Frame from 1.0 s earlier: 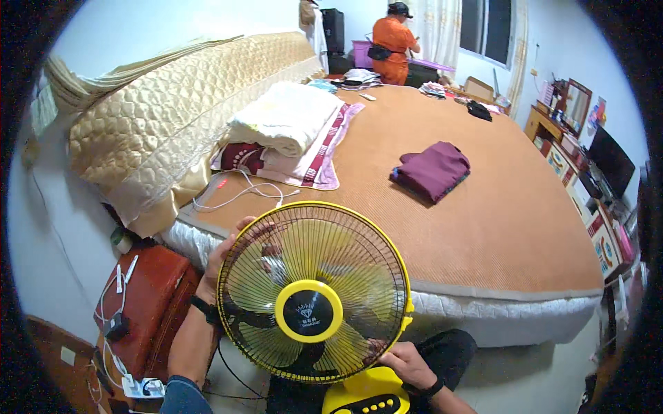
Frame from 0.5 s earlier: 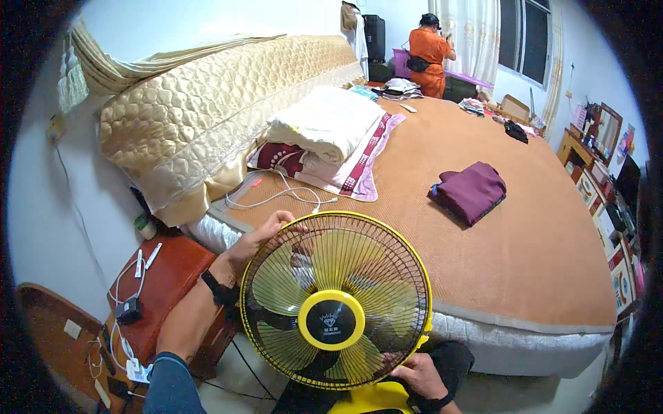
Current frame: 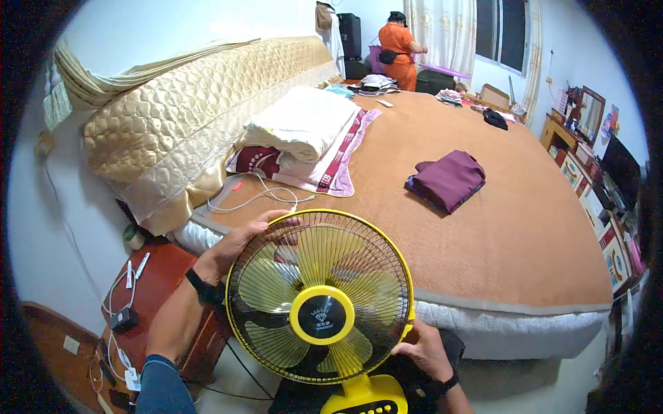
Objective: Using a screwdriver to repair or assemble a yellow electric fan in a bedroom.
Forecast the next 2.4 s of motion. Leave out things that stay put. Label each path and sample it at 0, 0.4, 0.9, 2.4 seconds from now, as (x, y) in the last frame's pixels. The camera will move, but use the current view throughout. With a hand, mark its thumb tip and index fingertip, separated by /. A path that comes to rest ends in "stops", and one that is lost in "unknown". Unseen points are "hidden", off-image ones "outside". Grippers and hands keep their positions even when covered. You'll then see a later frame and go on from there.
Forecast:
yellow electric fan: (322, 308) (321, 307) (319, 309) (311, 316)
left hand: (269, 224)/(291, 213) (268, 220)/(291, 217) (265, 222)/(290, 216) (249, 222)/(274, 213)
right hand: (388, 346)/(398, 327) (406, 322)/(399, 333) (411, 310)/(400, 296) (410, 311)/(396, 295)

